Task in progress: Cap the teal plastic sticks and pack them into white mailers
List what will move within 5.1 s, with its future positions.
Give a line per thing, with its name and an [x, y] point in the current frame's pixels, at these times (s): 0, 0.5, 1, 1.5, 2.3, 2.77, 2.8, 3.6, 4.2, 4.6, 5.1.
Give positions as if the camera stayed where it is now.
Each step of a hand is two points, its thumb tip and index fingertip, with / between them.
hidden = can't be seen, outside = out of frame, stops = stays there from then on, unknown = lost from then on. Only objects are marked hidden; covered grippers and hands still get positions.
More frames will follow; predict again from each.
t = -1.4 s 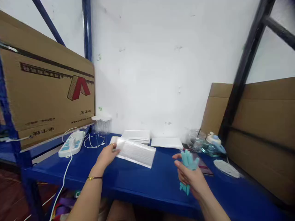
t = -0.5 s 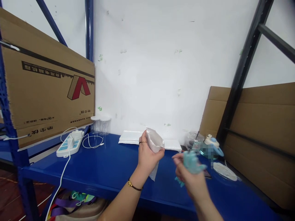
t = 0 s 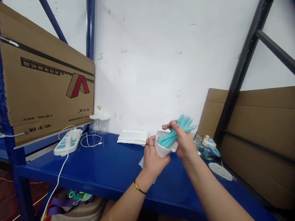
white bubble mailer: [159, 152] [154, 152] [153, 149] [155, 159] [164, 142] [166, 138] stops
bunch of teal plastic sticks: [176, 132] [163, 134] hidden hidden hidden hidden hidden hidden hidden hidden hidden
white bubble mailer: [133, 136] [133, 136] [133, 136] [133, 136] [133, 136] [133, 136] [133, 136] [134, 135] [139, 138] [142, 148] [141, 148]
left hand: [166, 152]/[158, 138] [161, 152]/[152, 137] [164, 155]/[144, 134] [153, 160]/[158, 149] [138, 138]/[137, 136] [137, 142]/[136, 143] [137, 142]/[137, 144] [135, 140]/[138, 142] [130, 135]/[135, 135] [132, 136]/[130, 134] [128, 135]/[128, 134]
right hand: [173, 120]/[171, 124] [151, 138]/[152, 136] [156, 145]/[158, 130] [159, 149]/[153, 138] [177, 139]/[177, 142] [146, 140]/[144, 135] [145, 140]/[143, 136] [144, 131]/[144, 130] [150, 130]/[151, 133] [154, 148]/[155, 151] [154, 166]/[152, 151]

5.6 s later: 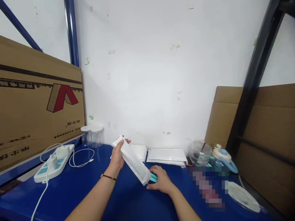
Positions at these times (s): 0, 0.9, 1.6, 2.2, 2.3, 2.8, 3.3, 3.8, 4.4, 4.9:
white bubble mailer: [133, 161] [109, 147] [112, 160] stops
left hand: [124, 140]/[123, 137] [125, 137]/[123, 126] [145, 200]/[141, 169] [153, 194]/[157, 171] [151, 183]/[152, 173] [148, 174]/[149, 175] [145, 168]/[146, 166] [148, 174]/[147, 175] [149, 179]/[147, 178] [143, 168]/[142, 168]
right hand: [148, 190]/[148, 173] [147, 188]/[145, 172] [162, 197]/[160, 166] [162, 202]/[159, 170] [161, 191]/[158, 171] [158, 174]/[158, 174] [166, 170]/[166, 168] [159, 178]/[160, 178] [163, 181]/[163, 179] [167, 175]/[168, 174]

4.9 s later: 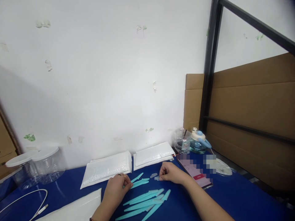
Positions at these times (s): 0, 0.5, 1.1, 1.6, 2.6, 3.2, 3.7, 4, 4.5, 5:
teal plastic stick: [157, 206] [157, 206] [157, 206] [157, 206] [157, 206] [157, 206] [157, 206] [157, 206] [148, 196] [146, 186]
small clear plastic cap: hidden hidden hidden hidden hidden [170, 198] [170, 198] [170, 198] [165, 191] [164, 190]
left hand: [131, 185]/[130, 185] [138, 191]/[138, 195] [141, 201]/[140, 197] [136, 194]/[134, 190] [140, 202]/[139, 200] [136, 205]/[135, 195] [135, 199]/[134, 200] [138, 196]/[135, 192] [140, 198]/[139, 200] [142, 189]/[139, 199]
right hand: [161, 180]/[161, 178] [154, 191]/[155, 189] [161, 195]/[161, 190] [161, 182]/[160, 181] [163, 203]/[161, 194] [161, 183]/[160, 183] [155, 194]/[155, 191] [167, 195]/[165, 188] [170, 194]/[168, 191] [169, 192]/[164, 189]

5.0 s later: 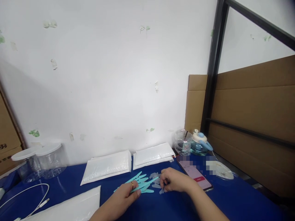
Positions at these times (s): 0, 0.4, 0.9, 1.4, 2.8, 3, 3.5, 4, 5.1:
teal plastic stick: [144, 185] [142, 199] [144, 198] [145, 204] outside stops
teal plastic stick: hidden hidden hidden hidden hidden hidden [139, 192] [140, 194] [144, 200]
small clear plastic cap: [162, 191] [164, 194] [158, 194] [156, 201] [168, 220] stops
small clear plastic cap: hidden hidden hidden hidden hidden hidden [166, 181] [158, 186] [156, 197]
left hand: [141, 189]/[137, 198] [136, 201]/[139, 200] [136, 202]/[139, 201] [140, 209]/[142, 204] [138, 204]/[140, 208] [139, 204]/[141, 209] [136, 194]/[137, 192] [137, 198]/[136, 199] [133, 190]/[134, 189]
right hand: [167, 193]/[162, 189] [170, 197]/[166, 194] [164, 198]/[161, 196] [161, 202]/[159, 200] [168, 197]/[161, 198] [164, 198]/[158, 200] [174, 184]/[169, 180] [167, 188]/[163, 189] [162, 182]/[159, 181]

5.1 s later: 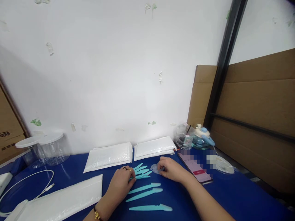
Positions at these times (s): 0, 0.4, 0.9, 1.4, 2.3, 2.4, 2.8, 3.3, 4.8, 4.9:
teal plastic stick: hidden hidden hidden hidden hidden hidden [137, 174] [140, 178] [142, 181] [142, 181]
small clear plastic cap: hidden [159, 175] [154, 179] [153, 183] [155, 186] stops
left hand: [134, 179]/[134, 178] [137, 185]/[138, 187] [137, 184]/[137, 186] [140, 186]/[140, 188] [137, 179]/[138, 184] [137, 181]/[138, 186] [133, 177]/[135, 174] [135, 176]/[135, 181] stops
right hand: [163, 173]/[159, 172] [166, 177]/[161, 174] [159, 182]/[157, 180] [157, 182]/[154, 182] [161, 177]/[158, 180] [159, 181]/[157, 183] [161, 169]/[157, 170] [158, 173]/[157, 177] [161, 170]/[160, 171] [161, 171]/[159, 172]

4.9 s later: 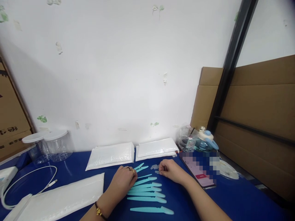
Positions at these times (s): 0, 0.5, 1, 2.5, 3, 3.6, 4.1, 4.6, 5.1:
teal plastic stick: hidden hidden hidden [133, 168] [133, 168] [134, 168] [134, 172] [137, 173] [137, 173]
small clear plastic cap: [158, 172] [155, 173] [152, 176] [152, 176] hidden hidden hidden hidden hidden
small clear plastic cap: hidden hidden hidden [151, 161] [151, 161] [155, 164] [158, 167] [151, 168] [150, 169]
left hand: [136, 175]/[135, 180] [135, 180]/[136, 181] [136, 180]/[137, 181] [132, 175]/[132, 177] [136, 177]/[136, 178] [131, 171]/[135, 166] [131, 170]/[133, 174] [135, 170]/[136, 174] [135, 170]/[137, 174]
right hand: [163, 173]/[161, 173] [158, 174]/[158, 175] [157, 176]/[156, 177] [157, 171]/[156, 172] [157, 175]/[155, 173] [158, 166]/[149, 164] [162, 168]/[159, 167] [155, 168]/[151, 168] [154, 169]/[150, 168]

